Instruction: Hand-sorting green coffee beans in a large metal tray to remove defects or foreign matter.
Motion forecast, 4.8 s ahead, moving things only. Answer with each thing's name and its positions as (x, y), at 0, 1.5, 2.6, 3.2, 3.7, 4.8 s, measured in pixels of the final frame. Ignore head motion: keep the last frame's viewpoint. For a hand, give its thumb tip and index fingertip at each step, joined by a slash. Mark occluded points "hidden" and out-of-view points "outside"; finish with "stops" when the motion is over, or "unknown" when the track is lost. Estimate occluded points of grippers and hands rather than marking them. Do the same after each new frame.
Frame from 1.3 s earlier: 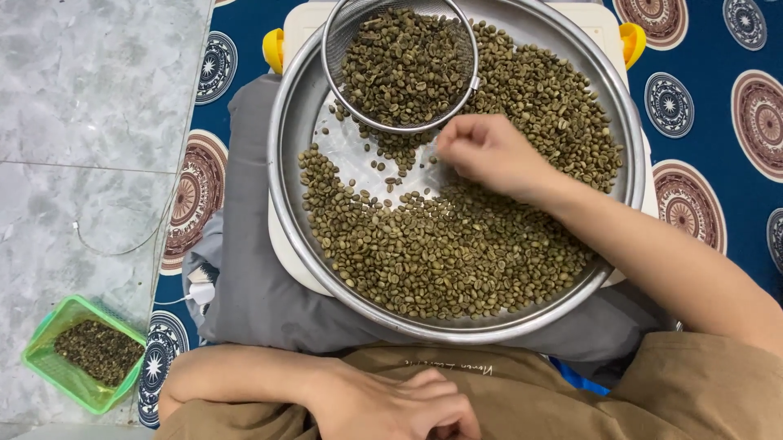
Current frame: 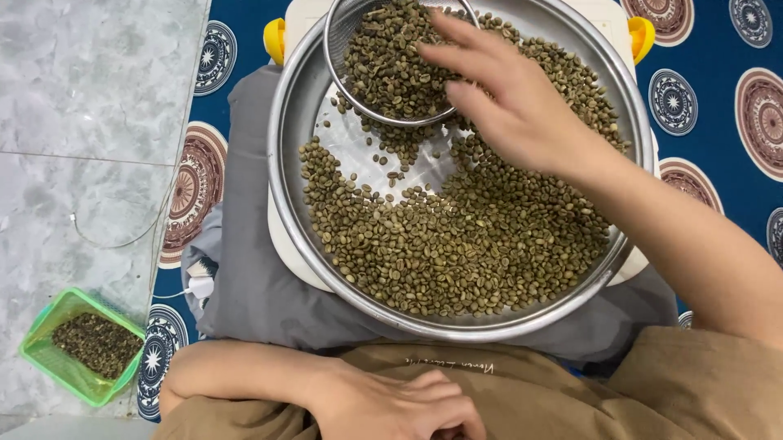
left hand: outside (439, 438)/(473, 423) outside/(478, 428) (439, 435)/(460, 421) outside/(465, 439) (477, 213)/(476, 218)
right hand: (458, 89)/(421, 49) (478, 179)/(473, 161) (496, 182)/(484, 180) (483, 196)/(478, 200) (491, 195)/(492, 186) (530, 177)/(515, 187)

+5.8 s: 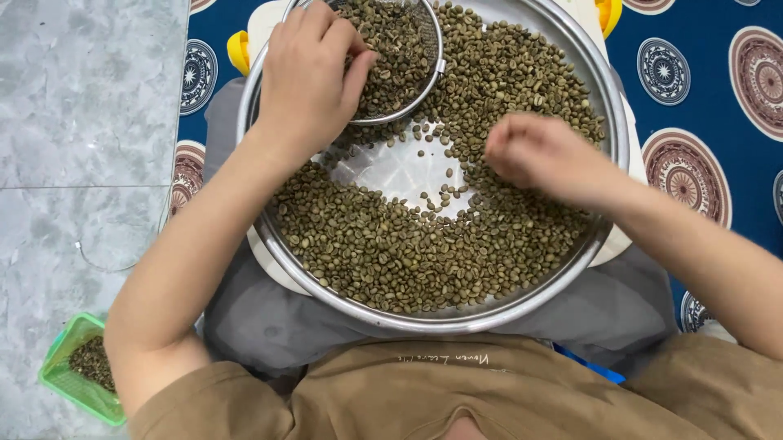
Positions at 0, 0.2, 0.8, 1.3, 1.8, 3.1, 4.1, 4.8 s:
left hand: (366, 52)/(353, 51) (371, 55)/(363, 49) (380, 67)/(382, 59) (451, 103)/(462, 91) (458, 124)/(467, 110) (476, 77)/(478, 71) (489, 47)/(501, 42) (502, 59)/(500, 61)
right hand: (503, 149)/(489, 160) (451, 42)/(446, 60) (485, 136)/(503, 72) (533, 99)/(525, 50) (516, 117)/(507, 104) (505, 128)/(504, 119) (524, 41)/(513, 30) (517, 91)/(519, 86)

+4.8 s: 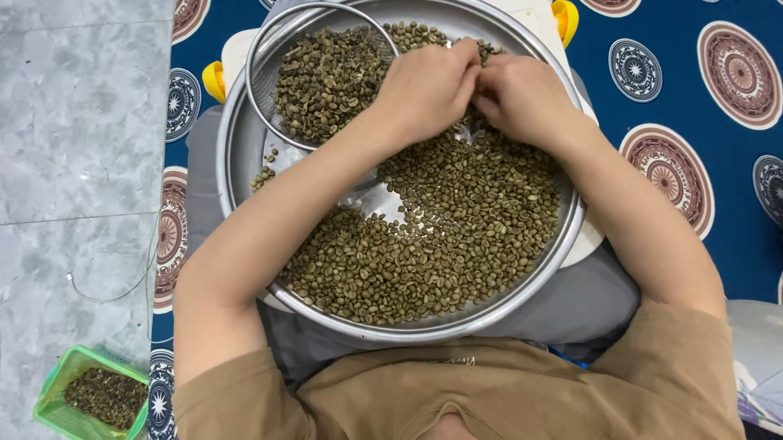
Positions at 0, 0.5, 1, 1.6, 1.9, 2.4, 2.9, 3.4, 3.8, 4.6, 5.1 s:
left hand: (466, 70)/(463, 71) (442, 80)/(436, 81) (449, 76)/(441, 74) (447, 34)/(452, 52) (431, 103)/(430, 101) (465, 78)/(457, 73) (457, 80)/(450, 88) (443, 75)/(445, 71) (428, 88)/(426, 86) (433, 93)/(426, 100) (434, 36)/(443, 59)
right hand: (484, 98)/(485, 93) (478, 96)/(471, 88) (482, 99)/(468, 88) (501, 40)/(488, 45) (486, 77)/(475, 80) (475, 104)/(489, 105) (487, 98)/(490, 96) (503, 61)/(493, 68) (478, 106)/(461, 94) (473, 54)/(453, 65) (472, 108)/(468, 99)

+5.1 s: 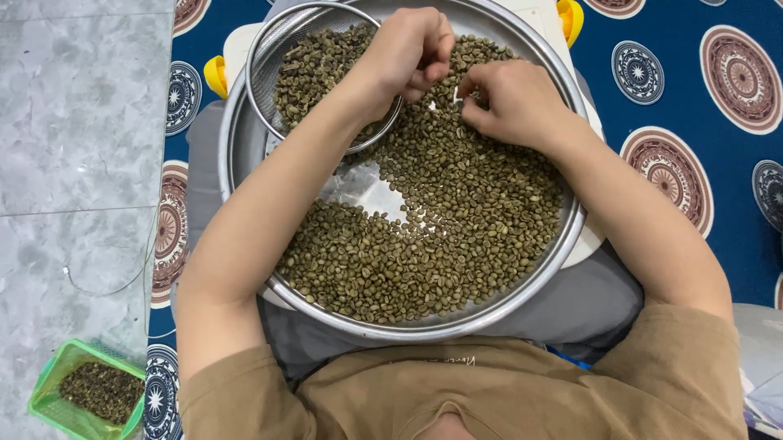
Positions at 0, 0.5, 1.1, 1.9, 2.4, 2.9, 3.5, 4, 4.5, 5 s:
round metal mesh strainer with beans: (324, 77) (324, 77) (324, 77) (324, 77) (324, 77) (325, 77) (326, 77) (371, 212) (463, 228) (463, 228)
large round metal tray of coffee beans: (404, 161) (404, 161) (404, 161) (404, 161) (404, 161) (404, 161) (404, 161) (404, 161) (406, 156) (424, 156)
left hand: (438, 34)/(447, 58) (415, 87)/(415, 82) (433, 89)/(424, 91) (444, 59)/(444, 66) (423, 68)/(421, 61) unknown
right hand: (474, 108)/(471, 99) (466, 101)/(459, 92) (470, 106)/(457, 98) (461, 98)/(463, 92) (473, 60)/(457, 66) (452, 80)/(447, 78) (459, 68)/(453, 76) (488, 79)/(484, 84) (572, 157)/(618, 181) (568, 74)/(597, 81)

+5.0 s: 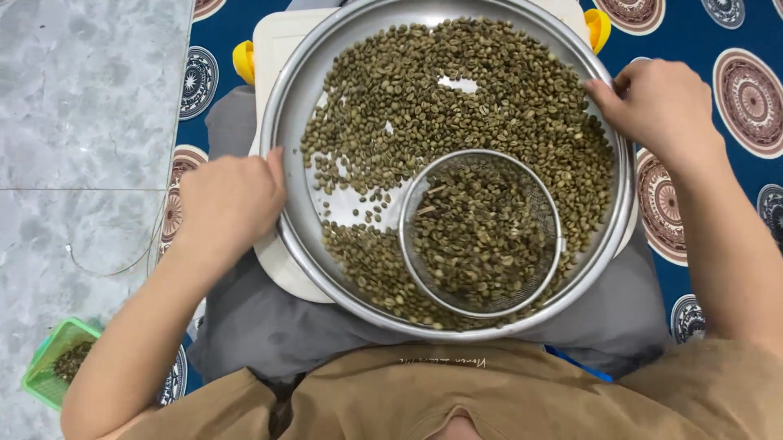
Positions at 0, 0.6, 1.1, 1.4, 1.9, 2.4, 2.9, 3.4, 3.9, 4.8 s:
left hand: (276, 150)/(246, 189) (410, 84)/(418, 86) (414, 91)/(408, 94) (417, 67)/(414, 71) (402, 47)/(411, 62) (430, 80)/(425, 76) (417, 41)/(418, 47) (416, 68)/(427, 75) (416, 81)/(423, 84) (414, 69)/(425, 74)
right hand: (595, 84)/(624, 93) (449, 103)/(439, 100) (453, 92)/(446, 92) (508, 31)/(505, 43) (466, 78)/(460, 74) (481, 45)/(469, 50) (451, 85)/(447, 78) (449, 68)/(444, 71) (465, 71)/(459, 69) (457, 54)/(451, 61)

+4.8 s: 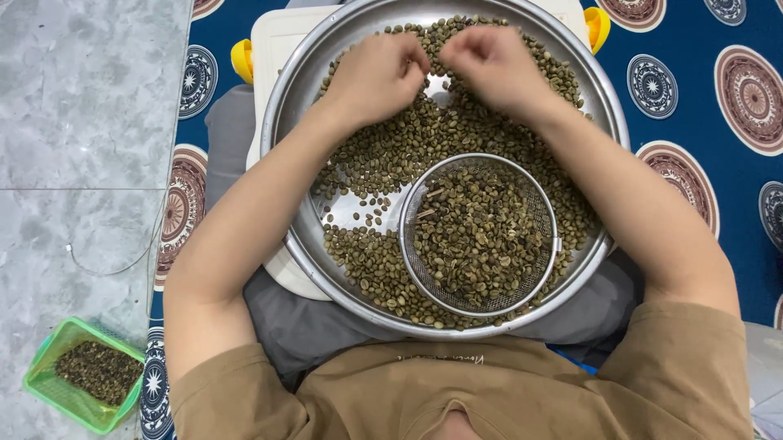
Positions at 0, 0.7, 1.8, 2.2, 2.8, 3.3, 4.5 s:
left hand: (410, 73)/(420, 78) (409, 85)/(406, 81) (410, 79)/(416, 91) (409, 100)/(409, 101) (400, 53)/(396, 72) (391, 38)/(392, 65) (419, 106)/(418, 104)
right hand: (452, 59)/(446, 66) (449, 90)/(449, 86) (446, 102)/(440, 99) (442, 99)/(433, 98) (449, 100)/(443, 100) (464, 51)/(464, 62) (449, 108)/(443, 103)

